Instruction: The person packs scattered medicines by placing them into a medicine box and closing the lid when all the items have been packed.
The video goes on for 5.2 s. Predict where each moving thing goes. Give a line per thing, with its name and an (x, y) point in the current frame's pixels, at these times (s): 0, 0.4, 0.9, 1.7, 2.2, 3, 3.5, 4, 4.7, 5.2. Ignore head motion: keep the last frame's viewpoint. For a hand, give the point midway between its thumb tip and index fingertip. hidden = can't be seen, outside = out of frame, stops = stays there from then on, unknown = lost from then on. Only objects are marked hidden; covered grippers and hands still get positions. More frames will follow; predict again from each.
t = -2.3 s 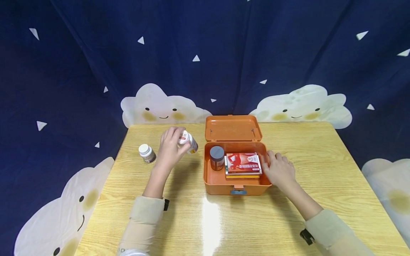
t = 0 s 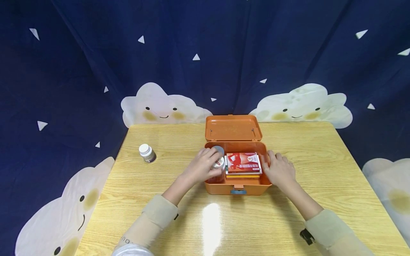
clear medicine bottle with printed white cap: (218, 166) (218, 170) (218, 172) (218, 174) (218, 174) (218, 175) (216, 172) stops
left hand: (223, 162) (224, 165) (223, 168) (224, 169) (224, 168) (224, 164) (211, 146) (188, 137) (161, 138) (152, 142)

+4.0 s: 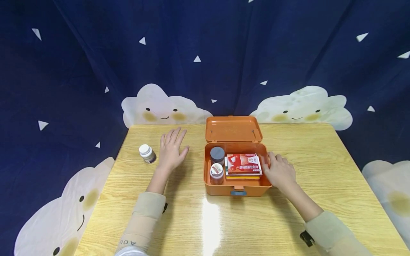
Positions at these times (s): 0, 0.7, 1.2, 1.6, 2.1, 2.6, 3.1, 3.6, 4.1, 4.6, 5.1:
small dark medicine bottle with plain white cap: (147, 154) (149, 153) (151, 153) (151, 153) (151, 153) (151, 153) (151, 154) (155, 152) (163, 146) (175, 139) (189, 138)
left hand: (189, 138) (162, 139) (153, 143) (151, 145) (151, 146) (150, 146) (151, 147) (155, 146) (164, 139) (176, 133) (190, 130)

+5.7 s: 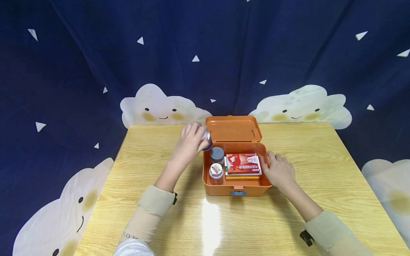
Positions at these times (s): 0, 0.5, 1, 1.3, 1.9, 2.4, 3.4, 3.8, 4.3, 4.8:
small dark medicine bottle with plain white cap: (206, 140) (224, 149) (238, 162) (241, 170) (243, 179) (242, 182) stops
left hand: (208, 132) (228, 143) (242, 157) (247, 165) (250, 178) (248, 181) (247, 181) (247, 181) (246, 168) (217, 122)

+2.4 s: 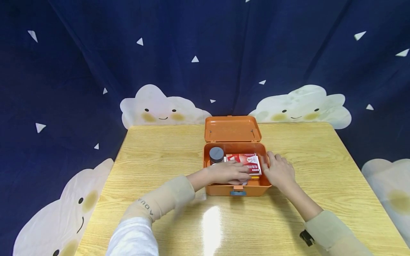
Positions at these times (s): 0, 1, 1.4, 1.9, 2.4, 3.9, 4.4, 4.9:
left hand: (248, 181) (247, 181) (247, 181) (245, 168) (217, 122) (209, 126) (208, 121) (206, 107)

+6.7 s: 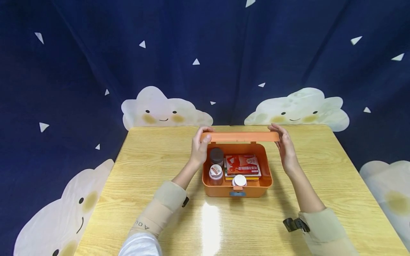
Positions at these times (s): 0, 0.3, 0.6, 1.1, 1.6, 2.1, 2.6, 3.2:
left hand: (213, 133) (213, 139) (215, 146) (216, 159) (216, 169) (216, 173) (216, 173) (216, 169)
right hand: (279, 129) (271, 135) (268, 143) (267, 156) (266, 168) (265, 172) stops

